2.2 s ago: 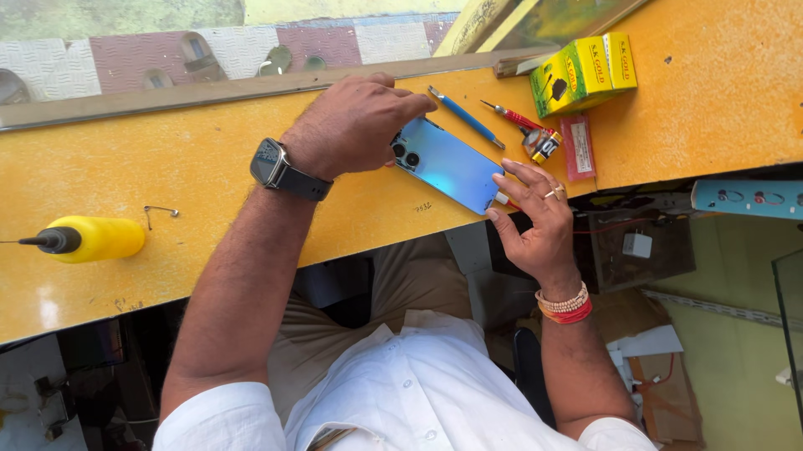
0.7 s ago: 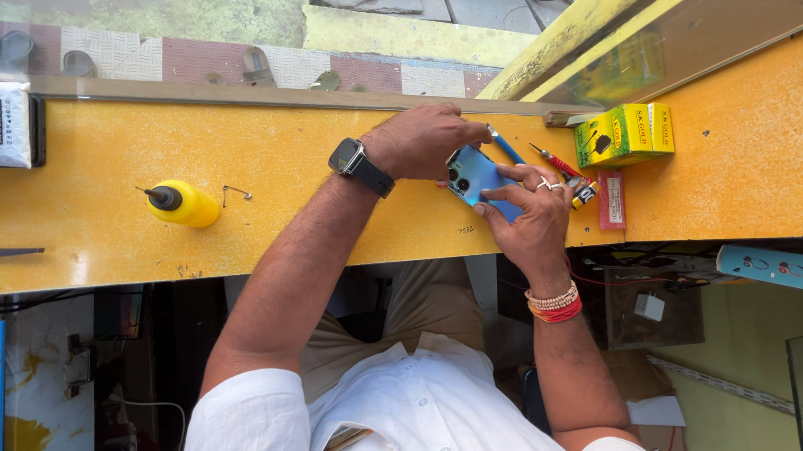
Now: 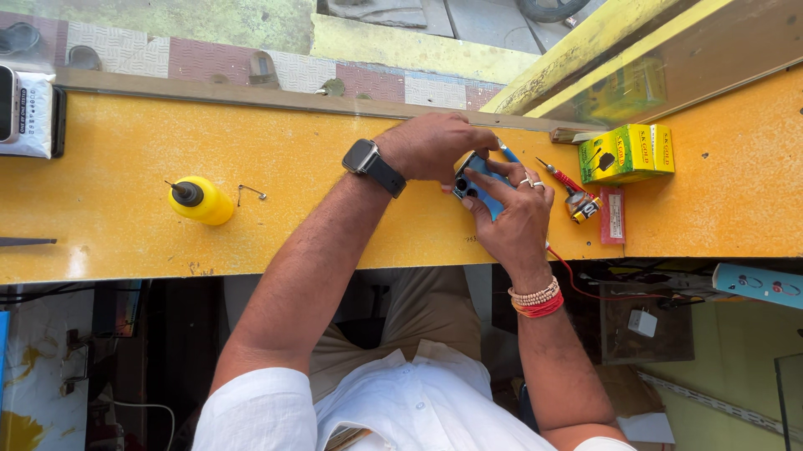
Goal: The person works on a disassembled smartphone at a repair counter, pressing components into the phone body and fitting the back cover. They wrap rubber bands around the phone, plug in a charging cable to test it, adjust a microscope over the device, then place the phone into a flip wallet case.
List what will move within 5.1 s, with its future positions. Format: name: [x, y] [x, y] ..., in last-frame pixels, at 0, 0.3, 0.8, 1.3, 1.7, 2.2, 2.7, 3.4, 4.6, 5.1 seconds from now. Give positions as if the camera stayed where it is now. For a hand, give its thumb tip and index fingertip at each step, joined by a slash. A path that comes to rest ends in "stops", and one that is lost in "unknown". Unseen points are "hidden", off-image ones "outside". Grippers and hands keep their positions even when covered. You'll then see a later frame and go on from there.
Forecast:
blue smartphone: [489, 188] [492, 195] [496, 210] [513, 220] [520, 209] [541, 205] [551, 203] [557, 185] [551, 191] [591, 218]
left hand: [445, 188]/[494, 147] [453, 181]/[495, 156] [456, 210]/[489, 170] [468, 203]/[484, 182] [480, 187]/[495, 174] [518, 218]/[533, 172] [527, 214]/[555, 187] [530, 182]/[524, 140] [533, 160]/[532, 146] [589, 219]/[590, 202]
right hand: [465, 203]/[466, 173] [470, 214]/[462, 184] [472, 223]/[495, 175] [513, 246]/[545, 210] [529, 246]/[563, 210] [548, 240]/[568, 218] [558, 240]/[576, 219] [571, 232]/[598, 209] [573, 204]/[569, 201] [596, 255]/[613, 241]

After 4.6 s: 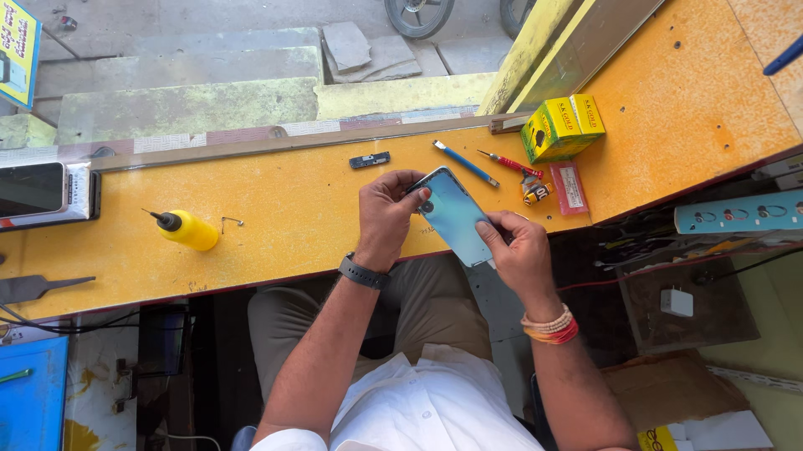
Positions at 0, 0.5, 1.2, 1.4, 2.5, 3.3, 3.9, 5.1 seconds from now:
blue smartphone: [454, 215] [478, 239] [523, 286] [521, 285] [497, 237] hidden hidden hidden
left hand: [427, 189]/[425, 176] [484, 240]/[489, 220] [520, 279]/[515, 256] [523, 279]/[517, 256] [497, 230]/[489, 217] [465, 224]/[461, 199] outside outside
right hand: [477, 224]/[477, 221] [483, 278]/[491, 261] [550, 308]/[557, 290] [553, 307]/[559, 290] [537, 283]/[526, 268] [432, 183]/[464, 168] unknown

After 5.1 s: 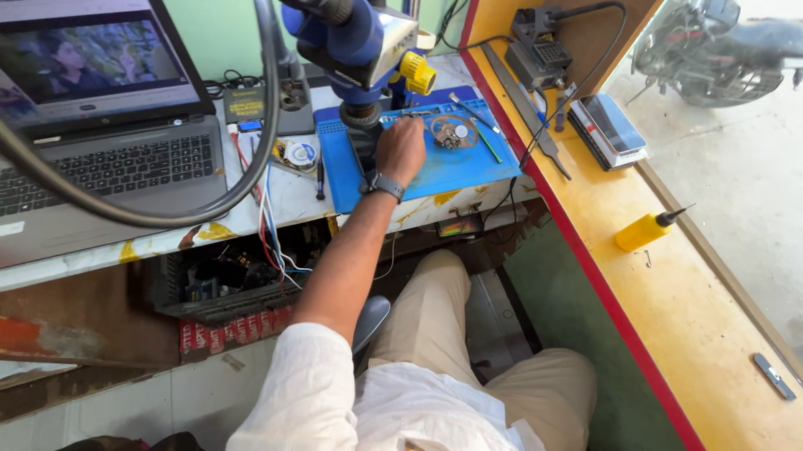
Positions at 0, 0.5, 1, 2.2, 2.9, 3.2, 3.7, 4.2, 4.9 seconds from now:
blue smartphone: hidden hidden hidden outside outside outside outside [693, 416] [764, 450]
left hand: [420, 127]/[422, 125] [425, 120]/[429, 123] [416, 137]/[416, 136] [705, 358]/[719, 349] unknown

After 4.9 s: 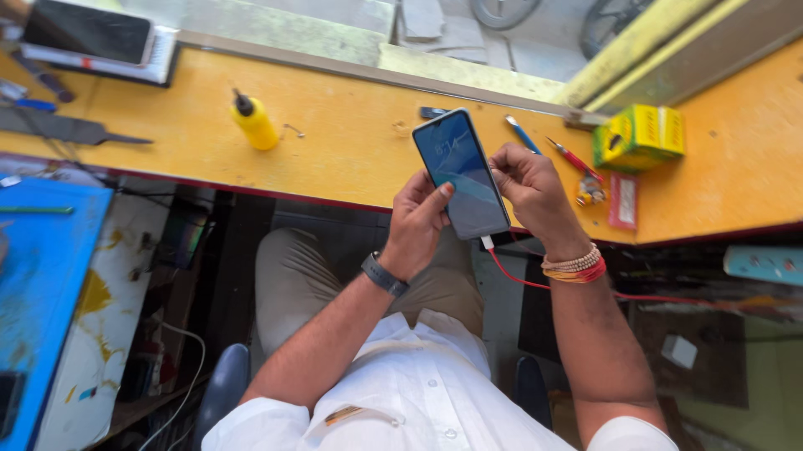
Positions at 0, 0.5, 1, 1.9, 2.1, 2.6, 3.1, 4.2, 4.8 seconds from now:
blue smartphone: [460, 174] [487, 163] [492, 171] [436, 224] [417, 227] [397, 228] [372, 217] [296, 177] [351, 227]
red charging cable: [533, 284] [533, 284] [620, 277] hidden hidden hidden hidden hidden hidden
tan rubber band: hidden hidden hidden hidden hidden [434, 240] [438, 250] [358, 226] [384, 259]
left hand: [446, 186]/[451, 175] [474, 172]/[476, 169] [484, 182]/[478, 172] [421, 221]/[434, 205] [404, 227]/[415, 209] [379, 226]/[386, 212] [362, 225]/[362, 205] [291, 172]/[282, 155] [365, 230]/[349, 208]
right hand: [488, 173]/[490, 175] [534, 192]/[535, 194] [517, 234]/[532, 230] [456, 232]/[454, 214] [443, 226]/[437, 218] [465, 224]/[458, 243] [430, 251]/[426, 227] [455, 340]/[445, 343] [444, 323]/[443, 224]

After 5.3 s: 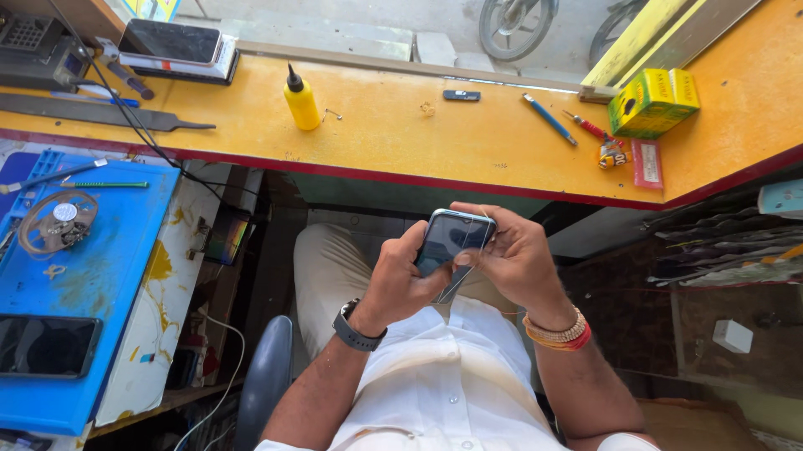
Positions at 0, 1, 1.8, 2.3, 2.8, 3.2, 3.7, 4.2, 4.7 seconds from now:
blue smartphone: [452, 247] [439, 263] [361, 264] [384, 227] [401, 234] [375, 246] [377, 229] [439, 282] [409, 228]
tan rubber band: [462, 257] [450, 271] [374, 264] [394, 229] [410, 234] [385, 246] [386, 239] [387, 233] [387, 226]
tan rubber band: [427, 109] [427, 109] [424, 119] [419, 150] [413, 188] [407, 225] [430, 239] [453, 253] [476, 267]
left hand: [452, 265]/[442, 246] [443, 279]/[437, 269] [364, 265]/[361, 248] [379, 223]/[386, 200] [399, 231]/[400, 215] [368, 248]/[373, 232] [374, 226]/[368, 211] [407, 288]/[411, 258] [414, 231]/[410, 215]
right hand: [457, 256]/[457, 206] [483, 231]/[468, 231] [436, 123]/[439, 114] [449, 146]/[450, 150] [428, 219]/[429, 217] [514, 203]/[502, 231] [442, 268]/[436, 235] [475, 269]/[472, 266] [466, 276]/[471, 240]

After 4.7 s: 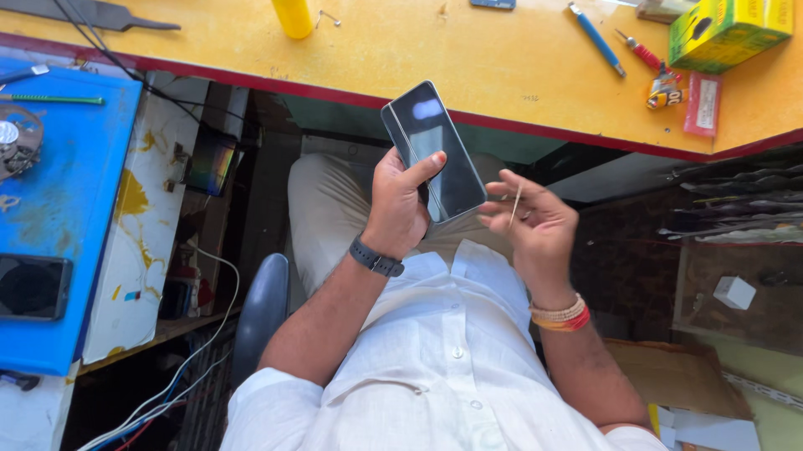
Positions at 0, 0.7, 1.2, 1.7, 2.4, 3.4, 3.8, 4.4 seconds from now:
blue smartphone: [434, 153] [472, 192] [455, 171] [375, 100] [463, 195] [449, 215] [447, 218] [430, 210]
tan rubber band: [409, 150] [458, 180] [433, 163] [369, 129] [442, 186] [430, 211] [430, 214] [411, 204]
tan rubber band: [516, 203] [500, 189] [471, 177] [497, 173] [491, 203] [476, 222] [476, 225] [454, 213]
left hand: [440, 157]/[435, 138] [477, 204]/[477, 190] [456, 174]/[453, 152] [362, 89]/[358, 77] [464, 216]/[466, 175] [454, 233]/[457, 213] [452, 235]/[455, 219] [441, 226]/[436, 205]
right hand: [497, 212]/[504, 171] [472, 197]/[482, 120] [490, 203]/[473, 182] [595, 223]/[606, 223] [471, 223]/[490, 136] outside unknown

